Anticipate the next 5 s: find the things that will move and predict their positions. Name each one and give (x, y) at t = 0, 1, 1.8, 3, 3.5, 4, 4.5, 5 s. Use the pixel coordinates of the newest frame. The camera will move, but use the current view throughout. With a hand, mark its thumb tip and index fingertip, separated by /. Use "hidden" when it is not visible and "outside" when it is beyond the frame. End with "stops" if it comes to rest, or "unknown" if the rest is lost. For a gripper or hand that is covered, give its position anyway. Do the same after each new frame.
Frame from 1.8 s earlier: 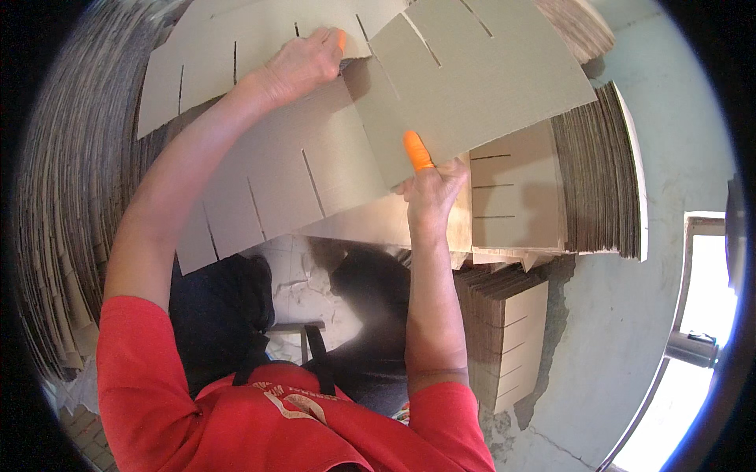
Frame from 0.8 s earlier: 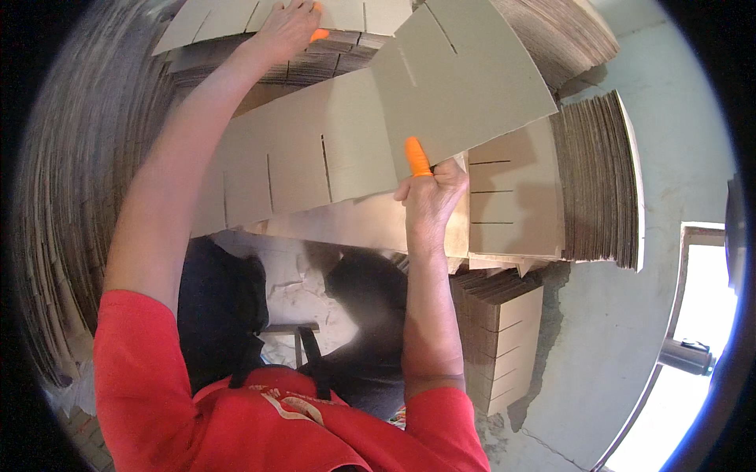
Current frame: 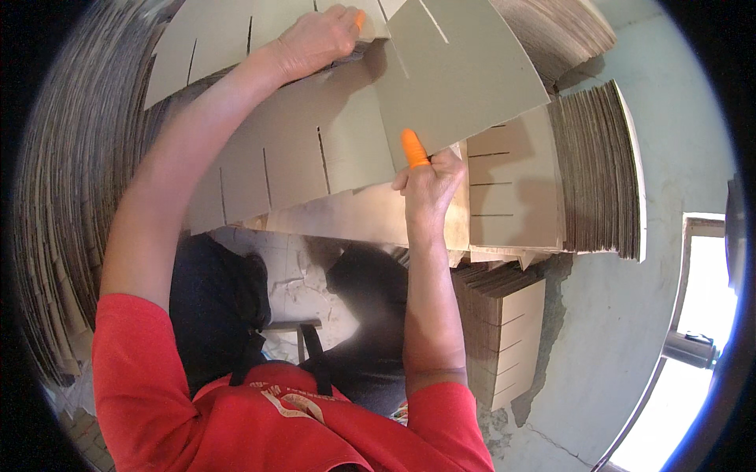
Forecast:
short slotted cardboard divider: (461, 77) (462, 90) (460, 91) (460, 98) (456, 229) (424, 147) (450, 171) (463, 188)
long slotted cardboard strip: hidden hidden hidden (325, 221) (347, 223) (324, 190) (330, 163) (336, 163)
long slotted cardboard strip: (295, 153) hidden hidden (375, 188) (338, 190) (316, 165) (339, 130) (348, 131)
long slotted cardboard strip: (266, 35) (309, 128) (329, 140) hidden (315, 208) (312, 163) (331, 138) (349, 150)
long slotted cardboard strip: hidden (285, 18) (253, 22) (297, 118) (362, 129) (315, 113) (332, 90) (336, 99)
left hand: (333, 39)/(347, 23) (370, 183)/(377, 159) (313, 20)/(320, 11) (363, 176)/(376, 126) (277, 215)/(288, 123) (235, 180)/(246, 106) (235, 79)/(249, 67) (245, 70)/(249, 64)
right hand: (402, 173)/(407, 163) (441, 138)/(449, 133) (436, 152)/(442, 141) (434, 154)/(477, 99) (471, 81)/(460, 69) (416, 72)/(410, 62) (465, 212)/(475, 180) (486, 222)/(478, 180)

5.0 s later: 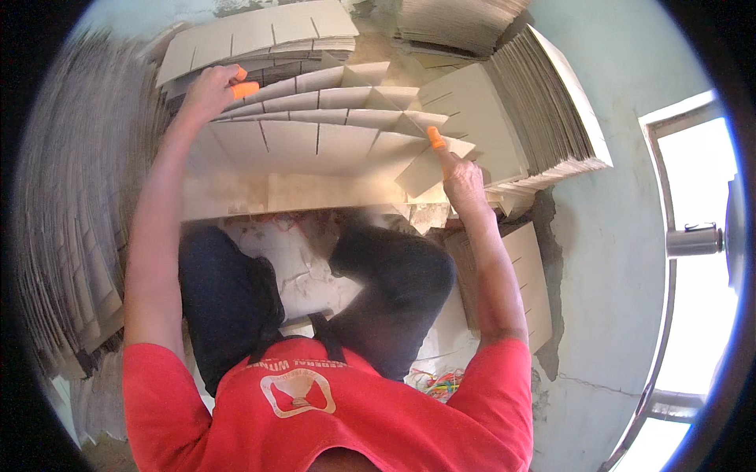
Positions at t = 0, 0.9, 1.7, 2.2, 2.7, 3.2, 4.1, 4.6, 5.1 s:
short slotted cardboard divider: (408, 124) (422, 197) stops
long slotted cardboard strip: (317, 147) (318, 153) (315, 186) stops
long slotted cardboard strip: (321, 117) (329, 118) (287, 136) (291, 142) (294, 150) stops
long slotted cardboard strip: (319, 99) (275, 115) stops
long slotted cardboard strip: (307, 81) (278, 90) (278, 90) (278, 90) (278, 90) (249, 98) (269, 95) (264, 97) (264, 97)
short slotted cardboard divider: (472, 124) (476, 110) (418, 96) (403, 97) (390, 108) (356, 110) (331, 125) (349, 138) (349, 138)
left hand: (236, 87)/(238, 83) (318, 137)/(319, 116) (315, 166)/(314, 160) (287, 130)/(286, 118) (291, 137)/(290, 128) (263, 90)/(262, 81) (253, 90)/(255, 78) (243, 152)/(238, 120) (232, 179)/(224, 154)
right hand: (450, 168)/(431, 133) (516, 142)/(529, 130) (475, 103)/(483, 54) (460, 115)/(466, 62) (446, 111)/(442, 58) (413, 125)/(405, 78) (383, 162)/(362, 134) (468, 129)/(483, 108) (523, 151)/(531, 143)

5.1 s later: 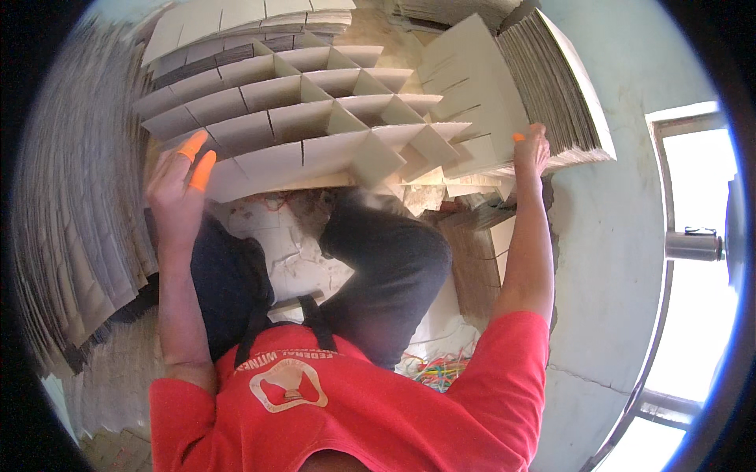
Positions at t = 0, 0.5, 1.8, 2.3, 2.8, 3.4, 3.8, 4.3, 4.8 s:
long slotted cardboard strip: (310, 162) (299, 166) (297, 169) (296, 166) (301, 165) (311, 163) (311, 163) (272, 172) (268, 172)
short slotted cardboard divider: (475, 94) (388, 55) (297, 88) (277, 97) (278, 124) stops
short slotted cardboard divider: hidden (418, 80) (418, 80) (418, 80) (418, 80) (475, 101) (516, 21) (98, 185) (96, 184)
left hand: (213, 157)/(205, 130) (263, 172)/(259, 149) (262, 160)/(260, 151) (260, 157)/(264, 154) (264, 163)/(263, 143) (227, 164)/(222, 136) (211, 170)/(200, 141) (217, 175)/(214, 167) (221, 172)/(218, 165)
right hand: (526, 135)/(535, 128) (476, 79)/(499, 16) (383, 99)/(391, 40) (359, 110)/(344, 48) (365, 141)/(350, 110) (512, 141)/(525, 131) (541, 77)/(564, 50) (300, 77)/(283, 6) (273, 88)/(254, 23)

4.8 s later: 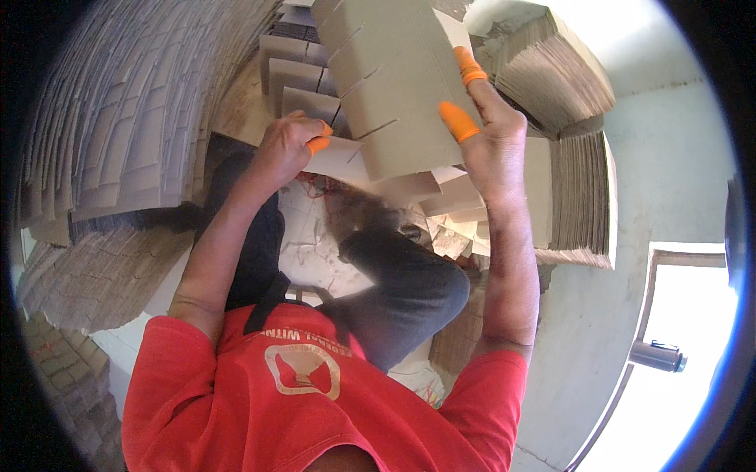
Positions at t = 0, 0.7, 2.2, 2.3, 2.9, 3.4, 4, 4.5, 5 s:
short slotted cardboard divider: (396, 88) (344, 94) hidden hidden hidden hidden hidden hidden hidden
right hand: (442, 110)/(459, 58) (383, 138)/(376, 92) (455, 187)/(478, 167) (438, 196)/(457, 174) (396, 223)/(403, 205) (348, 224)/(359, 203) (326, 255)/(333, 242) unknown

